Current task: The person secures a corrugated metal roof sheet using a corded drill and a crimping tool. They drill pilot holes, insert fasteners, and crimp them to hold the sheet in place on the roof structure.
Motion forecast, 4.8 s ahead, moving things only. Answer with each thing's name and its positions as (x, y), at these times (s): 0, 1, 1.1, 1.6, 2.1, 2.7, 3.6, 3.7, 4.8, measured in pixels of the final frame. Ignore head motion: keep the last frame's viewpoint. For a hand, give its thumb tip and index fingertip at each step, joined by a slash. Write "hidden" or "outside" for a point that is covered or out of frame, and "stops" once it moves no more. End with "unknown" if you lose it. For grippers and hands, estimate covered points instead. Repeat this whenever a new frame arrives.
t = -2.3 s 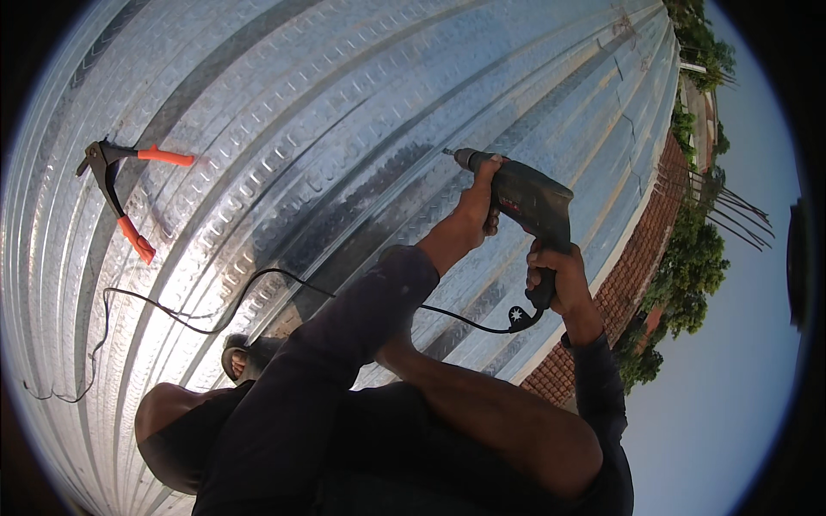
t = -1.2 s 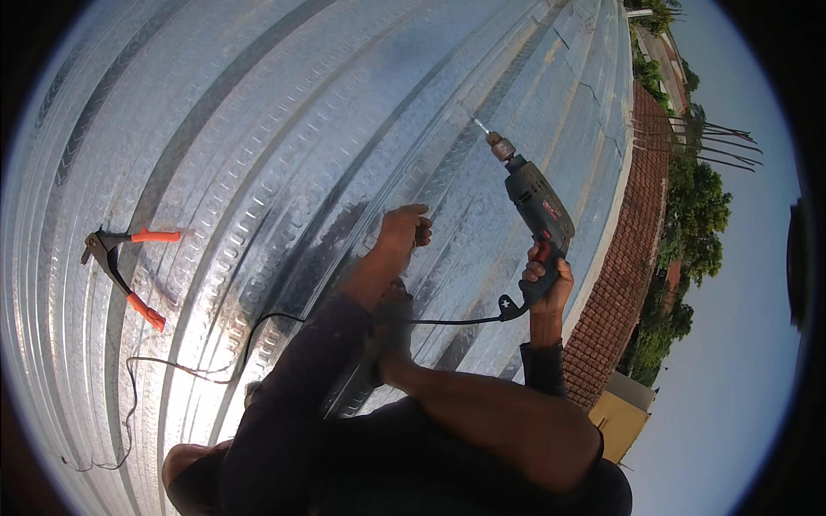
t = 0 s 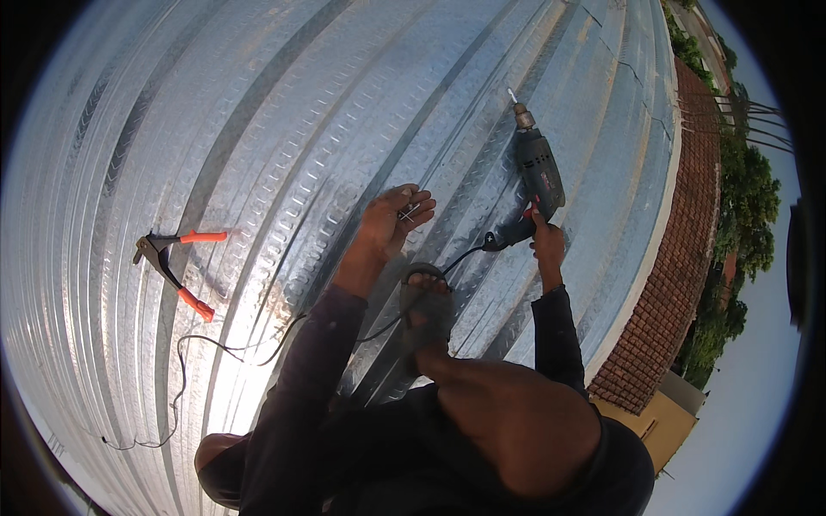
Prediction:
hand riveter with orange handles: (159, 252) (159, 252) (159, 252) (159, 252) (159, 252) (159, 252) (215, 184) (235, 169) (467, 186)
bunch of small metal rivets: (408, 210) (409, 234) (408, 237) (388, 237) (386, 239) (380, 237) hidden hidden hidden
left hand: (403, 191)/(416, 188) (406, 222)/(415, 215) (408, 224)/(416, 217) (387, 218)/(395, 213) (384, 220)/(392, 214) (377, 213)/(390, 206) (245, 238)/(244, 259) (268, 227)/(265, 249) (458, 235)/(442, 251)
right hand: (536, 212)/(541, 223) (418, 244)/(415, 237) (422, 248)/(421, 242) (460, 161)/(458, 154) (450, 159)/(449, 161) (448, 163)/(450, 157) (410, 200)/(413, 180) (434, 180)/(432, 164) (477, 188)/(475, 182)

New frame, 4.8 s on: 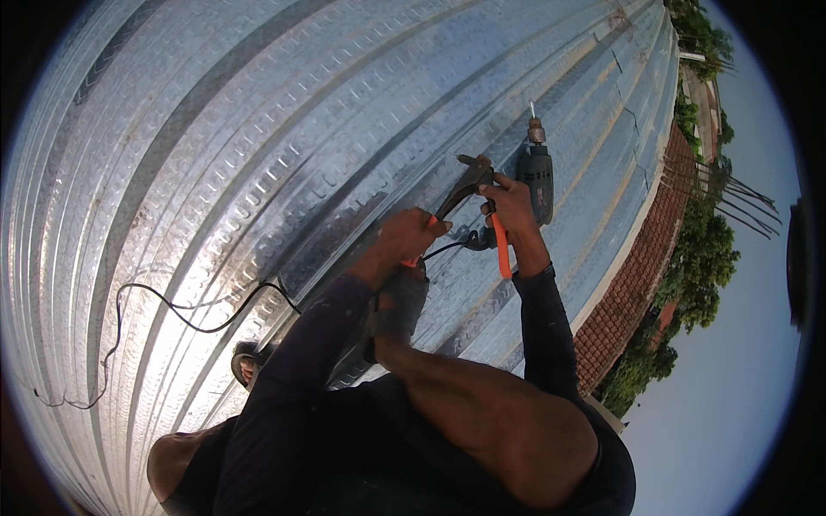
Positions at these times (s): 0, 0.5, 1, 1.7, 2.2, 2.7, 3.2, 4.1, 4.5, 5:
left hand: (450, 227)/(425, 239) (451, 225)/(424, 239) (451, 225)/(424, 240) (451, 225)/(427, 239) (452, 225)/(427, 240) (447, 214)/(430, 234) (442, 153)/(447, 166) (436, 162)/(436, 168) (435, 154)/(430, 156) (444, 163)/(441, 186)
right hand: (482, 187)/(479, 180) (481, 184)/(479, 178) (481, 185)/(478, 181) (482, 184)/(479, 178) (482, 185)/(480, 178) (486, 185)/(482, 178) (490, 196)/(482, 186) (487, 187)/(479, 175) (480, 178)/(472, 164) (475, 185)/(471, 175)

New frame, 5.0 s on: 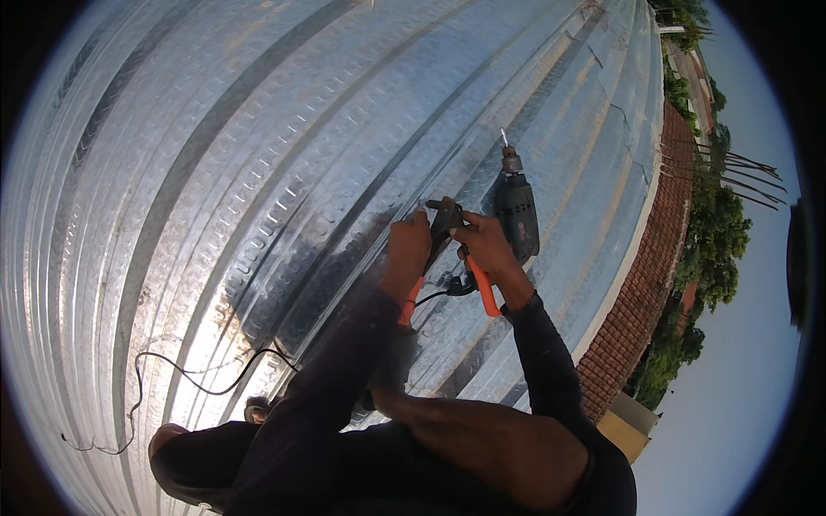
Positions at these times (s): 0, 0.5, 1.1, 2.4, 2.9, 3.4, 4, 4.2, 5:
hand riveter with orange handles: (445, 223) (438, 228) (427, 224) (445, 224) (490, 227) (439, 238) (379, 216) (299, 176) (267, 144)
left hand: (425, 211)/(426, 233) (417, 264)/(405, 267) (398, 267)/(397, 251) (400, 263)/(392, 275) (446, 285)/(426, 291) (375, 207)/(388, 216) (379, 224)/(365, 257) (289, 174)/(296, 217) (247, 144)/(254, 165)
right hand: (455, 234)/(451, 221) (426, 234)/(429, 247) (404, 232)/(404, 244) (405, 231)/(414, 240) (493, 264)/(490, 263) (469, 285)/(453, 273) (431, 243)/(416, 238) (532, 255)/(529, 254) (521, 243)/(508, 256)

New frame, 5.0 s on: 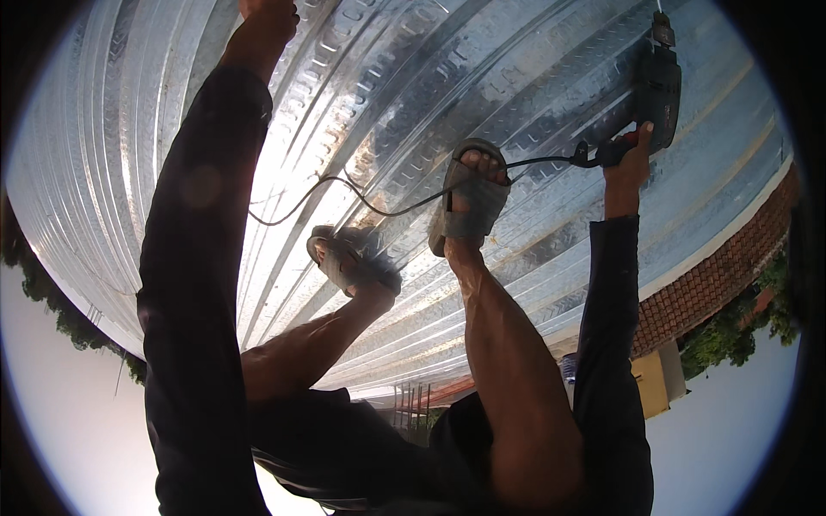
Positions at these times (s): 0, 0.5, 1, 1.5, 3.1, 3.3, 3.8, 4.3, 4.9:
dark corded power drill: (656, 97) (731, 187) hidden hidden hidden hidden hidden hidden hidden
left hand: outside (241, 215)/(253, 219) unknown
right hand: (648, 124)/(630, 131) (688, 220)/(661, 222) unknown

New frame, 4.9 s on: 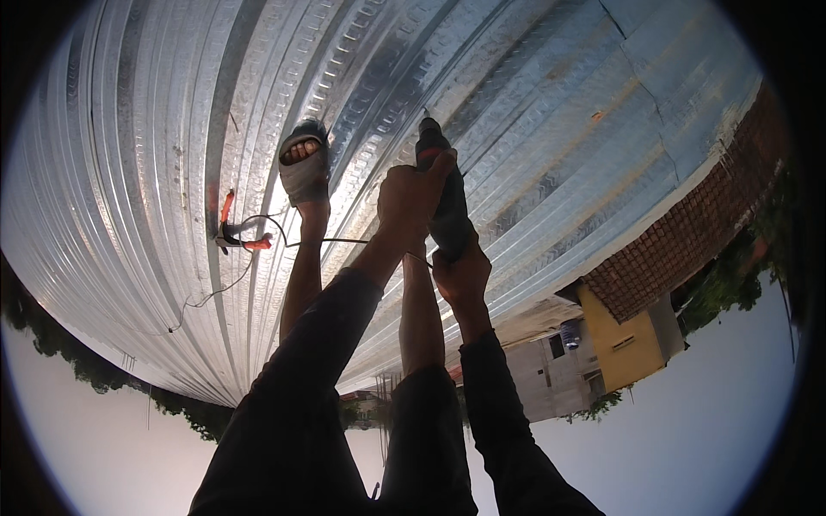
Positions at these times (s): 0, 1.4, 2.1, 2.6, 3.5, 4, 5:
dark corded power drill: (447, 196) (445, 175) (445, 159) (626, 204) (718, 82) (714, 88) (715, 81)
bunch of small metal rivets: hidden hidden hidden (475, 48) outside outside hidden
left hand: (450, 163)/(421, 182) (424, 154)/(415, 167) (376, 162)/(389, 160) (509, 25)/(489, 13) outside outside outside
right hand: (436, 246)/(457, 218) (441, 230)/(458, 220) (458, 210)/(465, 194) (587, 299)/(587, 283) (741, 265)/(736, 213) (744, 214)/(736, 189) (750, 195)/(740, 173)

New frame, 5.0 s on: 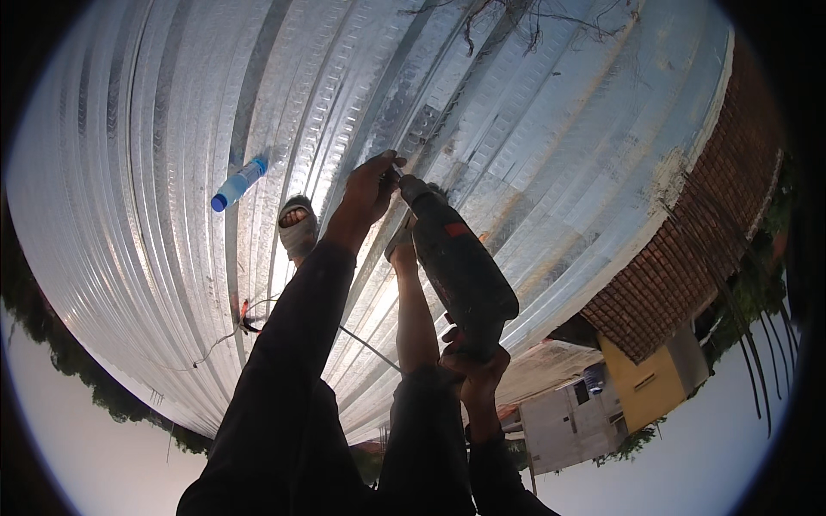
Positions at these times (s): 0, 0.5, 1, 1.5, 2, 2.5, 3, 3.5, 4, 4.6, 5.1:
dark corded power drill: (462, 264) (447, 260) (457, 222) (447, 189) (442, 187) (446, 185) (415, 178) (409, 168) (420, 167) stops
left hand: (392, 161)/(402, 160) (390, 158)/(404, 157) (408, 174)/(417, 177) (419, 162)/(422, 177) (418, 166)/(422, 175) (419, 166)/(424, 174) (428, 185)/(410, 195) (427, 184)/(405, 189) (442, 178)/(419, 189) (443, 172)/(421, 186) (433, 169)/(415, 189)
right hand: (450, 360)/(453, 342) (437, 347)/(440, 333) (440, 292)/(449, 275) (438, 250)/(443, 238) (435, 246)/(441, 234) (437, 247)/(444, 235) (405, 238)/(426, 233) (392, 235)/(416, 227) (415, 233)/(437, 227) (426, 229)/(445, 221) (426, 227)/(447, 222)

